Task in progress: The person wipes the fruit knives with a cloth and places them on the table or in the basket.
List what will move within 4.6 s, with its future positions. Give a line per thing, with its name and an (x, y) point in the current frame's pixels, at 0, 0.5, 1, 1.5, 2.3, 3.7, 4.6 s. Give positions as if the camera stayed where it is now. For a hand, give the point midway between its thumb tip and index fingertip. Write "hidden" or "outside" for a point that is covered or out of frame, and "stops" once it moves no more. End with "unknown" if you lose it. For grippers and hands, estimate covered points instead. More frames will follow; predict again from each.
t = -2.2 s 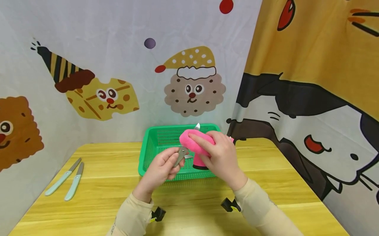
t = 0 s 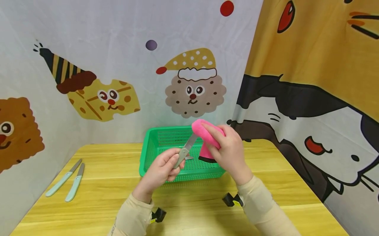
pink cloth with black trim: (209, 138) (218, 138) (222, 140) (220, 144) (198, 155) (198, 158) (203, 150)
fruit knife with gray-green handle: (185, 149) (183, 146) (179, 137) (178, 137) (187, 147) (184, 146) (181, 147)
left hand: (185, 157) (181, 155) (178, 144) (173, 141) (179, 152) (178, 149) (177, 150)
right hand: (207, 133) (217, 131) (222, 133) (220, 137) (195, 150) (196, 153) (200, 145)

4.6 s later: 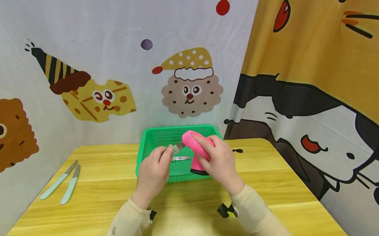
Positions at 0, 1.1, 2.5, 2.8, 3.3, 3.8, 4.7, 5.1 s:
pink cloth with black trim: (200, 150) (188, 158) (205, 148) (222, 146) (234, 154) (229, 159) stops
fruit knife with gray-green handle: (177, 148) (177, 145) (177, 148) (171, 144) (171, 143) (176, 125) (182, 128) (179, 132)
left hand: (173, 151) (173, 153) (172, 151) (166, 148) (167, 147) (174, 130) (181, 130) (178, 134)
right hand: (197, 146) (184, 154) (205, 139) (222, 135) (233, 144) (227, 150) stops

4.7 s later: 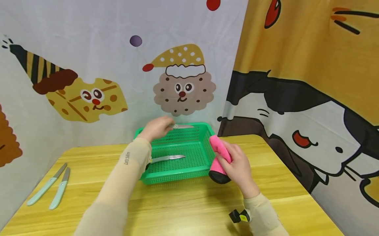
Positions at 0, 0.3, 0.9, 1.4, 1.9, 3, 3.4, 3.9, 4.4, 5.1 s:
pink cloth with black trim: (220, 159) (221, 159) (221, 159) (221, 159) (221, 158) (221, 159) (220, 160) (221, 159) (226, 161) (232, 161)
fruit knife with gray-green handle: (175, 127) (172, 131) (170, 139) (168, 145) (167, 148) (167, 154) stops
left hand: (174, 128) (172, 133) (170, 141) (170, 147) (169, 149) (165, 123) (151, 125) (113, 139) (85, 157) (66, 178)
right hand: (219, 149) (219, 149) (219, 149) (219, 149) (218, 149) (218, 149) (219, 150) (220, 150) (225, 151) (231, 153)

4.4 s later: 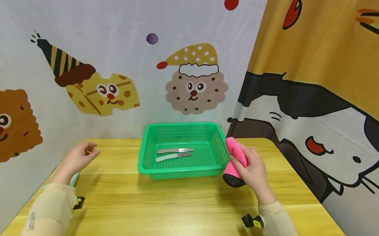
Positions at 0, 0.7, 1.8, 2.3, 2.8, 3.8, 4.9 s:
pink cloth with black trim: (236, 162) (241, 163) (242, 159) (242, 157) (240, 154) (224, 151) (195, 144)
fruit knife with mint handle: (74, 180) (74, 180) hidden (89, 156) (104, 145) (148, 134) (181, 139)
left hand: (99, 149) (80, 168) unknown
right hand: (235, 152) (240, 154) (242, 150) (241, 148) (239, 145) (223, 142) (189, 141)

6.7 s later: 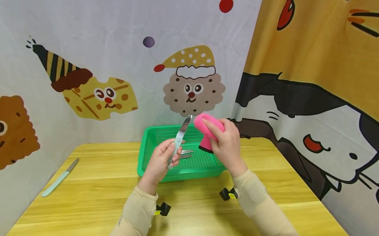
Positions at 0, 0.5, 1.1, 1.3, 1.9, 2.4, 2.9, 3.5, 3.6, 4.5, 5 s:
pink cloth with black trim: (210, 131) (192, 148) (194, 143) (198, 136) (211, 129) (201, 137) (190, 147) (202, 134) (204, 133) (224, 140) (220, 147)
right hand: (208, 128) (187, 145) (190, 139) (195, 133) (208, 123) (199, 134) (186, 144) (199, 130) (201, 129) (226, 132) (220, 141)

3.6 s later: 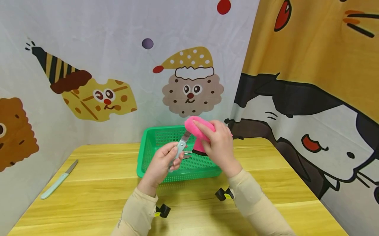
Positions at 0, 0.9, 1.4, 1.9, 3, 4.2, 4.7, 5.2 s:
pink cloth with black trim: (203, 133) (223, 140) (219, 147) (209, 152) (192, 149) (193, 150) (190, 151) (204, 140)
fruit knife with mint handle: (182, 144) (180, 144) (176, 144) (171, 138) (178, 141) stops
left hand: (183, 147) (182, 146) (180, 145) (171, 139) (179, 144) (177, 142) stops
right hand: (200, 129) (224, 132) (219, 141) (209, 147) (190, 143) (192, 144) (188, 145) (203, 133)

